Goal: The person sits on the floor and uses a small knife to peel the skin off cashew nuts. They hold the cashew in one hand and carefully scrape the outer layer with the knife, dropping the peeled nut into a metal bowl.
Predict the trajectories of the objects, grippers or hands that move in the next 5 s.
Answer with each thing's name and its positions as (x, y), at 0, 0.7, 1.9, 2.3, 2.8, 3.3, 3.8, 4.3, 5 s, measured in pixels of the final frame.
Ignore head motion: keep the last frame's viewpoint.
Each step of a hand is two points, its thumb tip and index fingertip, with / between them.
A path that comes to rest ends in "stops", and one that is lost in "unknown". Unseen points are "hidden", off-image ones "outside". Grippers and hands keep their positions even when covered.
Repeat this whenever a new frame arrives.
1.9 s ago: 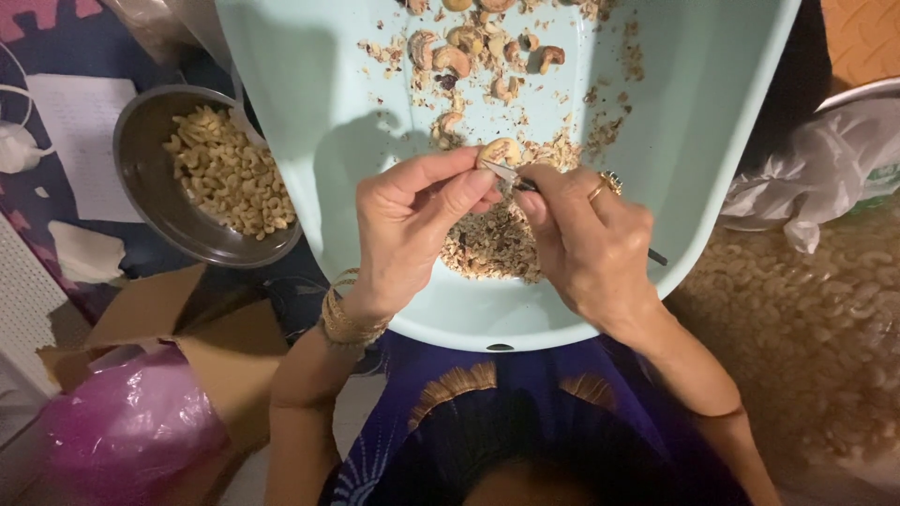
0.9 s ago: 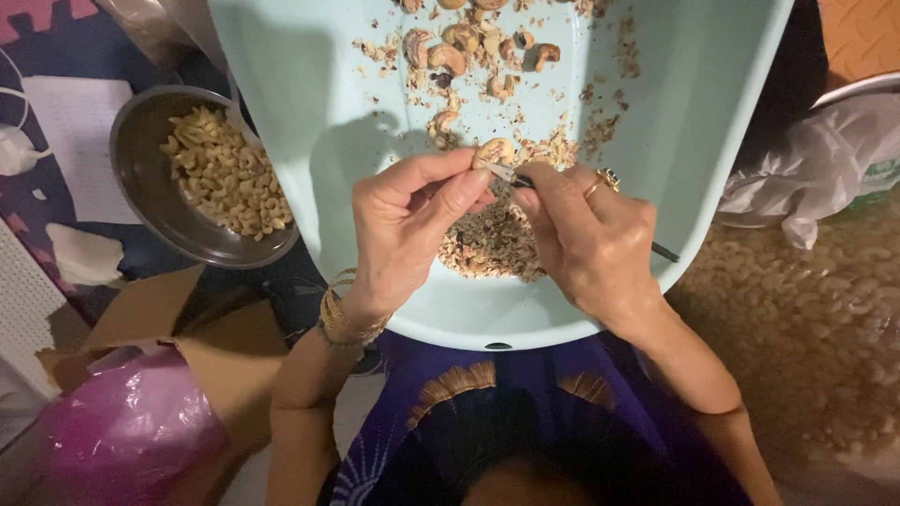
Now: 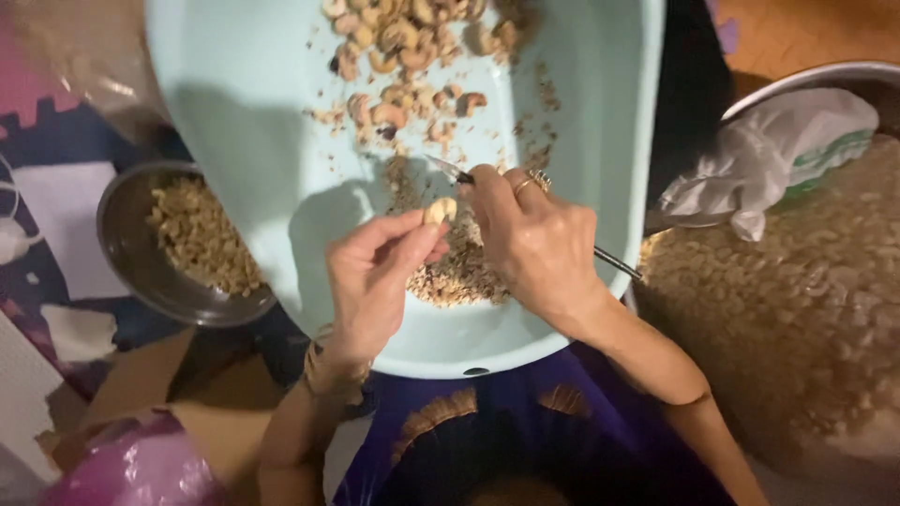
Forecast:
small black-handled knife: (467, 179) (478, 224) (519, 181) (518, 184) (507, 188) (496, 191) (490, 193) stops
pale cashew nut: (440, 211) (430, 225) (483, 172) (475, 161) (468, 151) (460, 158) (456, 160) (450, 164) (452, 168)
left hand: (430, 229)/(428, 207) (419, 233)/(425, 218) (472, 182)/(482, 157) (471, 189)/(471, 141) (461, 185)/(463, 138) (456, 189)/(456, 142) (451, 191)/(450, 154) (449, 191)/(443, 163) (449, 199)/(448, 166)
right hand: (464, 196)/(470, 189) (456, 231)/(444, 223) (525, 191)/(498, 173) (526, 197)/(504, 176) (518, 201)/(500, 176) (507, 203)/(489, 180) (506, 202)/(485, 180) (501, 201)/(482, 174) (500, 201)/(478, 179)

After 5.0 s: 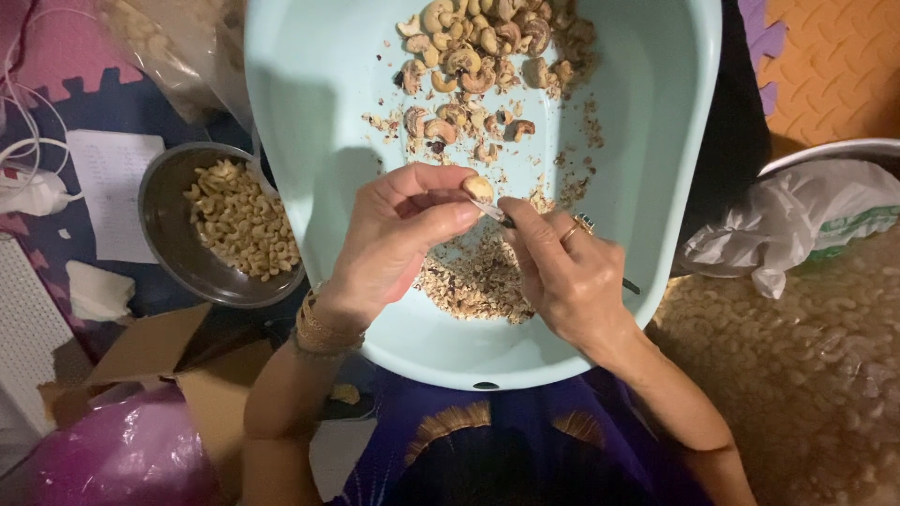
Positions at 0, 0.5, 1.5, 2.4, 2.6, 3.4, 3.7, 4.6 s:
small black-handled knife: (508, 221) (507, 221) (503, 230) (502, 246) (527, 254) (528, 214) (531, 226) (537, 217)
pale cashew nut: (478, 190) (480, 202) (470, 203) (463, 218) (463, 234) (471, 220) hidden hidden
left hand: (472, 218)/(474, 187) (478, 228)/(481, 199) (464, 230)/(462, 201) (452, 246)/(460, 214) (449, 251)/(464, 223) (463, 244)/(476, 218) (504, 279)/(511, 282) (478, 225)/(480, 197)
right hand: (519, 225)/(502, 202) (520, 220)/(503, 195) (514, 236)/(498, 211) (513, 252)/(499, 235) (494, 257)/(490, 228) (494, 227)/(492, 186) (528, 250)/(524, 217) (499, 232)/(502, 211)

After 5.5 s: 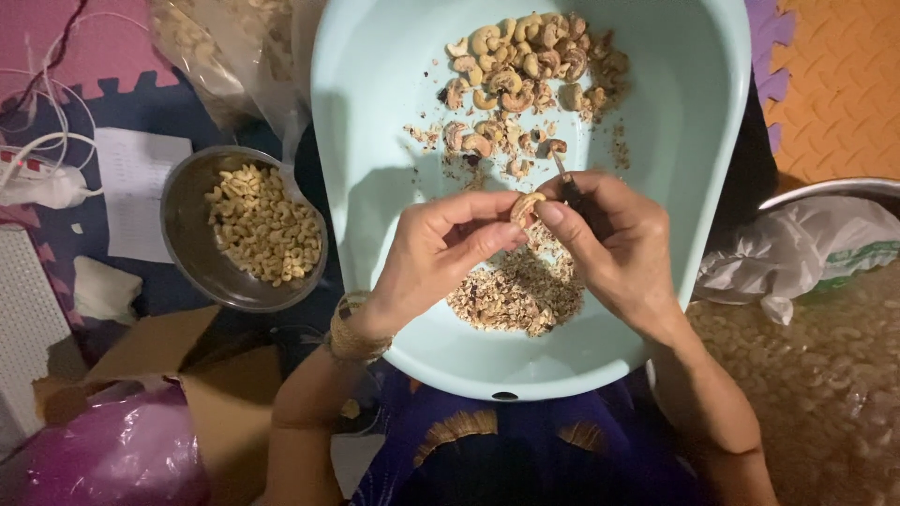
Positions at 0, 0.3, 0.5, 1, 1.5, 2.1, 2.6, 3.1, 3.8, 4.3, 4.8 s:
small black-handled knife: (577, 197) (566, 205) (572, 206) (568, 211) (556, 217) (530, 230) (514, 243) (517, 248) (523, 243) (527, 229) (561, 227)
cashew nut with brown skin patches: (526, 209) (522, 219) (516, 216) (515, 215) (510, 232) (490, 205) (483, 207) (489, 216) (485, 210) (490, 215) (499, 214)
left hand: (513, 228)/(531, 210) (511, 233)/(528, 214) (513, 229)/(522, 207) (507, 224)/(513, 205) (499, 239)/(510, 223) (478, 226)/(477, 210) (475, 229)/(468, 221) (480, 236)/(472, 232) (477, 232)/(474, 225) (479, 234)/(478, 231) (480, 233)/(483, 222)
right hand: (540, 204)/(539, 193) (536, 207)/(531, 202) (538, 210)/(533, 202) (538, 221)/(531, 213) (536, 222)/(531, 211) (540, 244)/(518, 223) (524, 253)/(499, 237) (526, 256)/(503, 241) (530, 249)/(506, 234) (536, 240)/(519, 216) (525, 225)/(523, 195)

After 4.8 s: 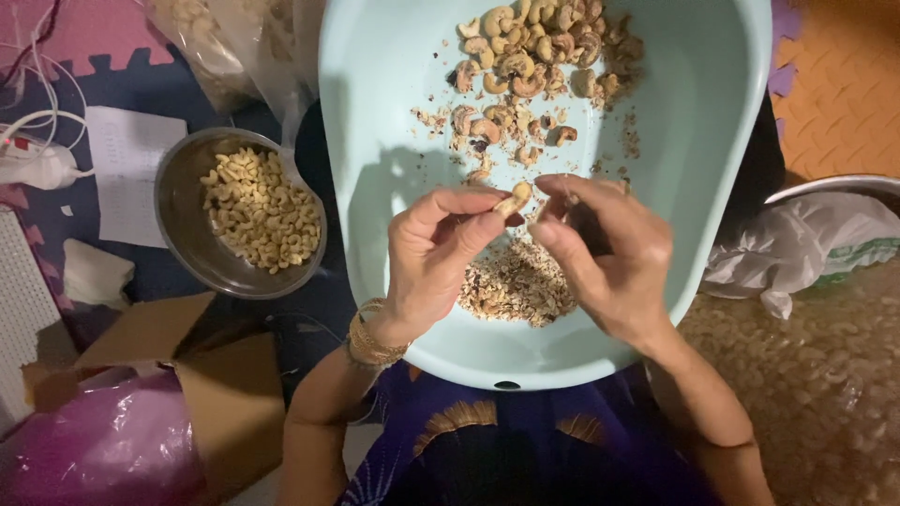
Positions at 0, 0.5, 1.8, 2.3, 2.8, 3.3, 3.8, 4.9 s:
small black-handled knife: (577, 214) (571, 206) (555, 321) (588, 322) (607, 306) (540, 356) (519, 392) (520, 368)
cashew nut with brown skin patches: (513, 200) (520, 220) (539, 311) (536, 312) (562, 323) (509, 339) (493, 376) (493, 393)
left hand: (493, 218)/(497, 207) (505, 240)/(514, 222) (532, 319)/(535, 304) (530, 317)/(532, 301) (554, 326)/(559, 312) (504, 353)/(506, 331) (485, 385)/(483, 366) (484, 400)/(482, 393)
right hand: (540, 211)/(539, 180) (532, 209)/(523, 197) (556, 335)/(541, 313) (597, 339)/(577, 316) (613, 319)/(599, 295) (549, 371)/(531, 340) (527, 404)/(507, 377) (529, 372)/(512, 361)

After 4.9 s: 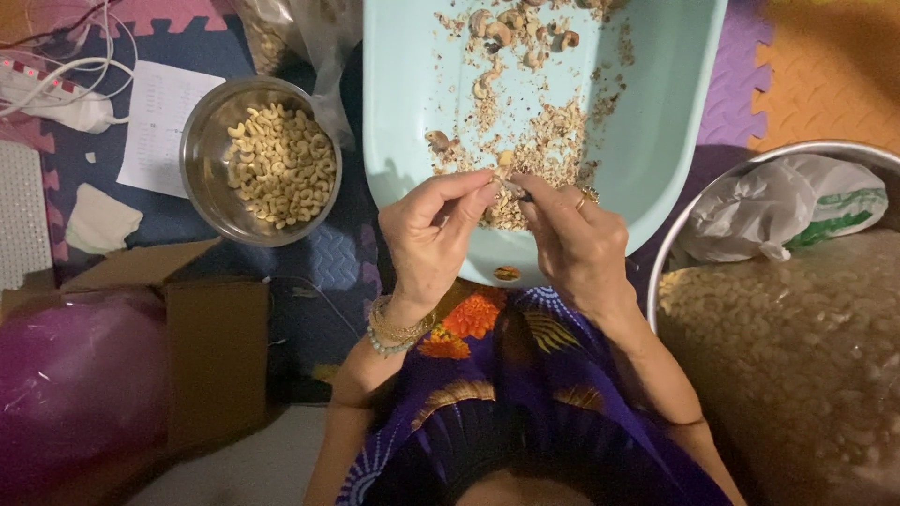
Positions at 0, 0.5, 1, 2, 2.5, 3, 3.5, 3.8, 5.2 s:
small black-handled knife: (525, 195) (525, 192) (530, 184) (560, 167) (526, 185) (514, 191) stops
cashew nut with brown skin patches: (499, 177) (497, 180) (501, 178) (510, 169) (491, 159) (489, 165) (490, 168) (485, 171) (477, 164)
left hand: (490, 188)/(489, 175) (490, 189)/(489, 175) (491, 184)/(492, 174) (500, 186)/(504, 169) (485, 173)/(483, 153) (483, 176)/(479, 157) (482, 177)/(479, 158) (481, 183)/(475, 165) (473, 175)/(468, 155)
right hand: (533, 204)/(517, 182) (537, 200)/(521, 186) (544, 187)/(529, 170) (523, 166)/(519, 167) (531, 189)/(515, 180) (521, 199)/(503, 181) stops

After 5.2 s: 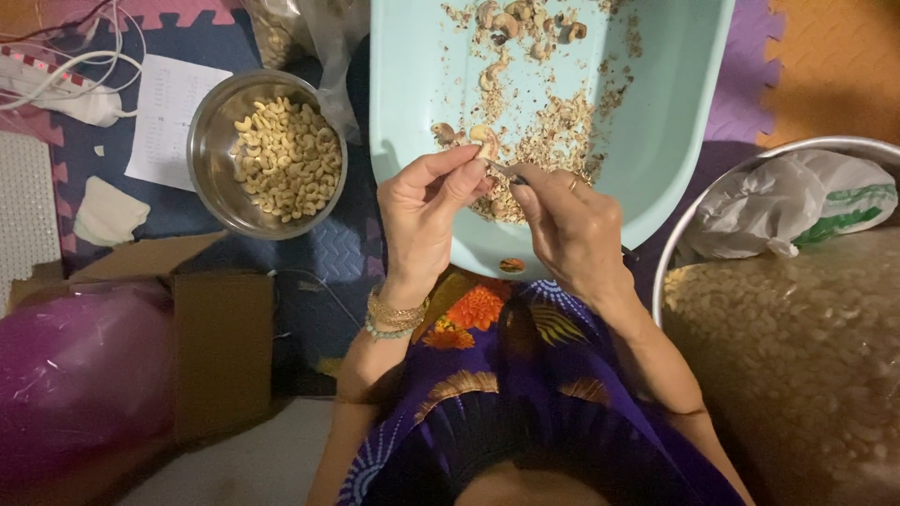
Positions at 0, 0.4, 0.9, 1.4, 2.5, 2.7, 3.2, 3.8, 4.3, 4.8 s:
small black-handled knife: (516, 179) (522, 174) (519, 180) (545, 149) (524, 182) (522, 182) (522, 178) (515, 179) (534, 153) (513, 179)
cashew nut with brown skin patches: (485, 155) (487, 160) (488, 158) (502, 175) (498, 161) (498, 161) (494, 168) (486, 168) (471, 167) (488, 155)
left hand: (480, 165)/(476, 146) (482, 169)/(479, 151) (484, 168)/(481, 150) (494, 186)/(494, 169) (494, 173)/(491, 155) (492, 174)/(489, 156) (492, 176)/(486, 160) (479, 177)/(475, 162) (470, 176)/(465, 159) (480, 168)/(479, 151)
right hand: (525, 187)/(510, 175) (527, 183)/(514, 167) (524, 188)/(512, 176) (552, 159)/(536, 148) (528, 190)/(515, 177) (525, 190)/(513, 178) (531, 183)/(517, 167) (525, 181)/(514, 162) (542, 165)/(527, 154) (521, 183)/(506, 169)

